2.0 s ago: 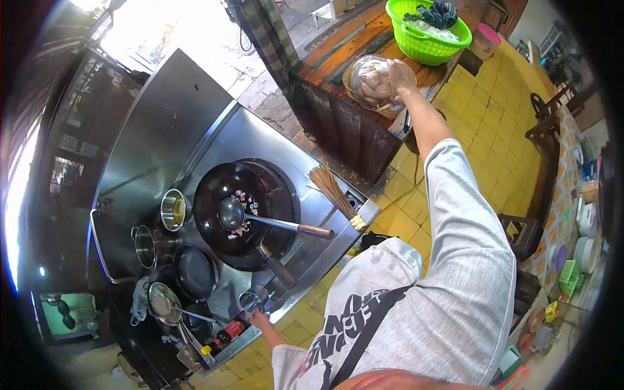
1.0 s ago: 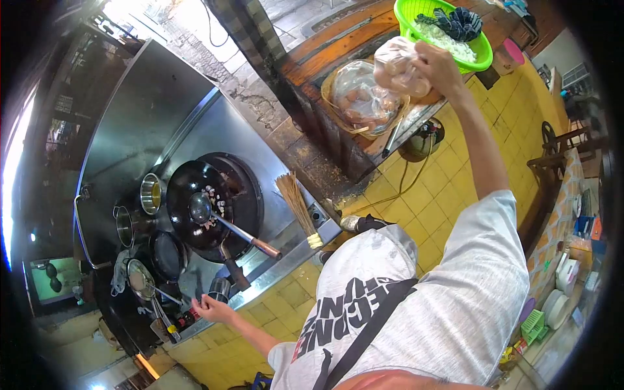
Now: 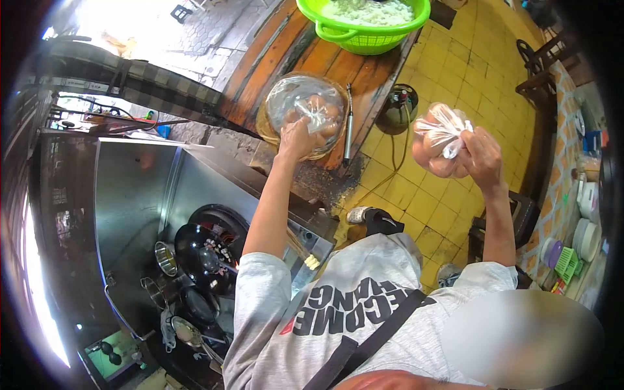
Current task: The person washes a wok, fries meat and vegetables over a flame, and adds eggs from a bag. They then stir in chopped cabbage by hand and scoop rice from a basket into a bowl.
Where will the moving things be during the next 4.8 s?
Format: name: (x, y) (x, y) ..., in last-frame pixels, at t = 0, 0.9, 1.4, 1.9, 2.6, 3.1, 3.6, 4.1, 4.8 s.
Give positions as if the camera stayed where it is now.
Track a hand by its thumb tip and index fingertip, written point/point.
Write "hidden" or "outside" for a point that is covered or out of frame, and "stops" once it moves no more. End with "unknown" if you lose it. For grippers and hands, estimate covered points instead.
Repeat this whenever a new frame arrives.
tied plastic bag of eggs: (442, 142) (448, 150) (448, 158) (410, 136) (314, 106) (306, 102) (300, 102) (296, 102) (300, 93)
brown egg: hidden hidden hidden hidden hidden hidden (292, 221) (260, 277) (280, 293)
left hand: (318, 136)/(308, 123) (293, 119)/(292, 120) (293, 118)/(291, 120) (299, 139)/(298, 124) (309, 139)/(304, 135) (306, 150)/(301, 141) (306, 225)/(291, 214) (272, 274)/(255, 272) (290, 293)/(274, 287)
right hand: (460, 145)/(464, 136) (468, 153)/(471, 145) (471, 158)/(474, 154) (432, 141)/(435, 133) (318, 91)/(319, 83) (297, 82)/(293, 78) (290, 88)/(282, 82) (288, 96)/(274, 87) (257, 214)/(246, 201)

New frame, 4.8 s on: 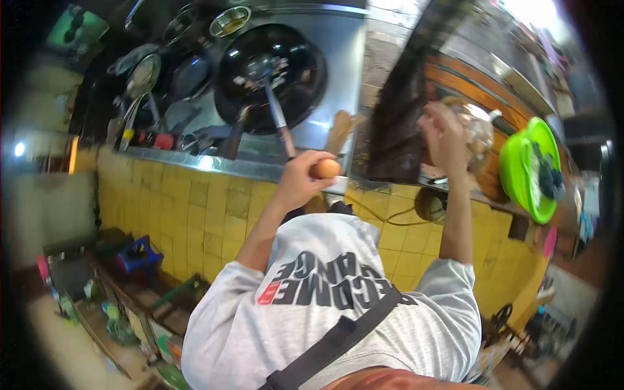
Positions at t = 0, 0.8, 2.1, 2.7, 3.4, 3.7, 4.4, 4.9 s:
brown egg: (327, 169) (241, 166) hidden hidden hidden hidden hidden hidden
steel mug: (198, 142) (198, 142) (198, 152) (193, 214) (196, 298) (201, 313) (258, 359) (340, 347)
left hand: (335, 181)/(332, 160) (202, 196)/(199, 179) (187, 158)/(185, 152) (188, 222)/(185, 218) (194, 302)/(192, 303) (201, 319)/(203, 321) (257, 360)/(265, 362) (343, 347)/(351, 346)
right hand: (427, 128)/(434, 115) (237, 165)/(238, 161) (192, 150)/(194, 141) (187, 218)/(186, 209) (189, 301)/(186, 300) (192, 325)/(188, 322) (257, 369)/(256, 370) (284, 368)/(283, 370)

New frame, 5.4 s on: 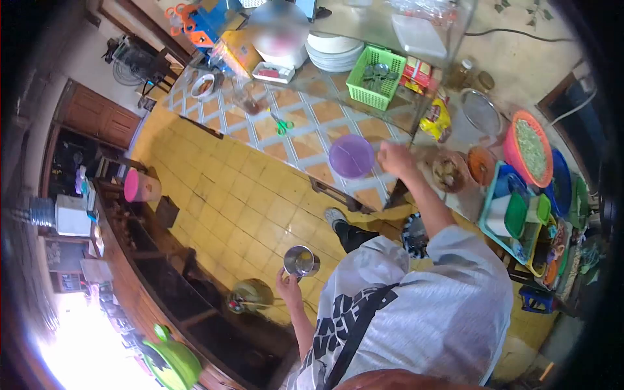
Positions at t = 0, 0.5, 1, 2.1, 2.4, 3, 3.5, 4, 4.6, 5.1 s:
steel mug: (300, 261) (260, 205) (276, 176) (281, 175) (282, 173) (278, 179) (283, 180) stops
left hand: (292, 276)/(284, 268) (251, 218)/(244, 211) (264, 185)/(258, 181) (270, 183)/(265, 178) (272, 182)/(267, 178) (270, 189)/(265, 184) (274, 191)/(268, 187) stops
right hand: (385, 158)/(387, 154) (376, 83)/(377, 78) (376, 76)/(373, 74) (381, 91)/(383, 89) (360, 87)/(370, 83) (386, 75)/(393, 77) (388, 78)/(394, 83) (382, 81)/(386, 79) (376, 80)/(387, 82) (378, 84)/(385, 83)

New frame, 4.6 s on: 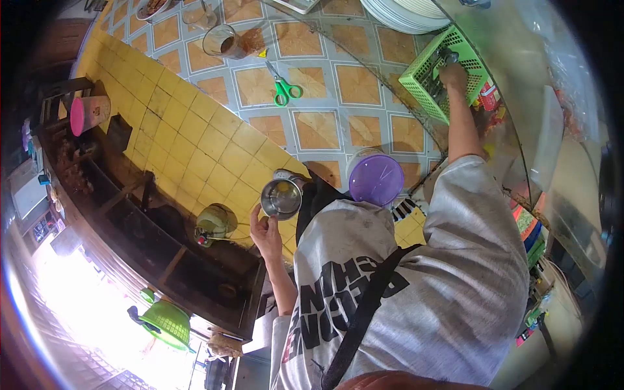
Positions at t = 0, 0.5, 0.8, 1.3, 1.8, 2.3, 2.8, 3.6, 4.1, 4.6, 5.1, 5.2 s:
steel mug: (282, 198) (282, 197) (283, 196) (282, 195) (283, 192) (290, 183) (293, 204) (267, 225) (274, 219) (277, 228) (277, 294) (289, 310)
metal spoon: hidden hidden hidden hidden hidden (413, 94) (302, 201) hidden hidden hidden hidden hidden
left hand: (273, 217)/(263, 206) (273, 215)/(263, 204) (273, 214)/(262, 203) (273, 213)/(263, 202) (273, 211)/(263, 199) (276, 202)/(268, 188) (279, 218)/(266, 202) (257, 232)/(248, 224) (266, 228)/(255, 220) (269, 239)/(260, 230) (276, 300)/(268, 299) (287, 314)/(280, 314)
right hand: (439, 66)/(448, 73) (438, 74)/(448, 77) (434, 78)/(441, 79) (436, 61)/(442, 73) (433, 56)/(440, 59) (434, 108)/(433, 98) (324, 209)/(323, 201) (288, 227)/(288, 223) (294, 223)/(297, 221) (296, 232)/(298, 228) (288, 279)/(287, 276) (298, 296)/(299, 293)

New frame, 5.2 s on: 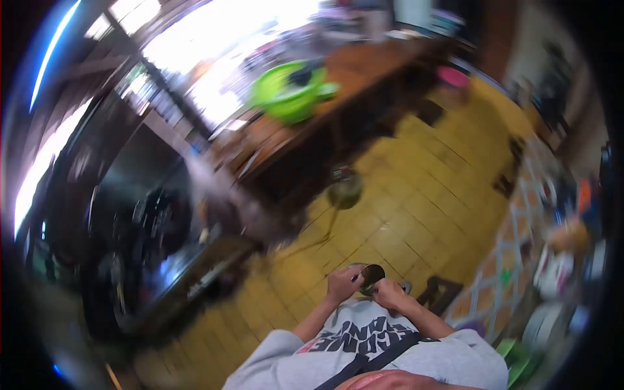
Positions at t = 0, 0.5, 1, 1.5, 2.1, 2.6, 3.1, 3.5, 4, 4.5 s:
steel mug: (371, 279) (243, 315) (178, 295) (149, 272) (146, 271) (145, 266) (125, 238) (126, 218) (121, 208) (138, 226)
left hand: (361, 274)/(361, 266) (239, 318)/(233, 312) (176, 300)/(172, 297) (147, 278)/(144, 275) (141, 280)/(142, 276) (139, 276)/(141, 272) (122, 241)/(120, 238) (126, 222)/(123, 216) (122, 211)/(120, 206) (132, 230)/(132, 230)
right hand: (381, 289)/(380, 290) (263, 311)/(264, 312) (187, 292)/(189, 293) (155, 271)/(158, 271) (169, 237)/(171, 236) (167, 232)/(164, 224) (170, 227)/(169, 219) (169, 235)/(172, 230) (168, 238)/(171, 233) (166, 230)/(169, 226)

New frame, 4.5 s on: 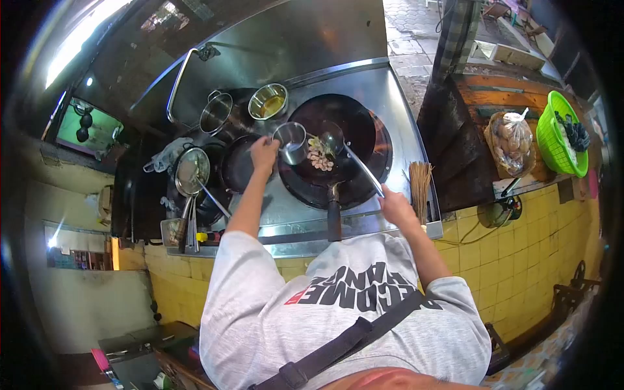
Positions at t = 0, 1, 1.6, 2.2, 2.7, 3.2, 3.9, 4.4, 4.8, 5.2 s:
steel mug: (291, 141) (297, 233) hidden hidden hidden hidden hidden (281, 146) stops
long steel ladle with wooden handle: (358, 164) (354, 159) hidden hidden hidden hidden hidden (295, 98) (334, 92) (342, 55)
handful of shredded cabbage: hidden hidden hidden hidden hidden outside (197, 387) outside (283, 60) (283, 60)
left hand: (275, 143)/(272, 142) (293, 242)/(281, 241) (361, 352)/(357, 356) (461, 336)/(461, 333) (455, 320)/(456, 317) (472, 342)/(473, 339) (437, 345)/(440, 342) (357, 354)/(362, 354) (317, 282)/(314, 280) (315, 285)/(315, 282)
right hand: (380, 201)/(383, 192) (383, 186)/(383, 176) (314, 175)/(308, 161) outside outside outside outside outside (348, 103)/(353, 99) (367, 74)/(366, 70)

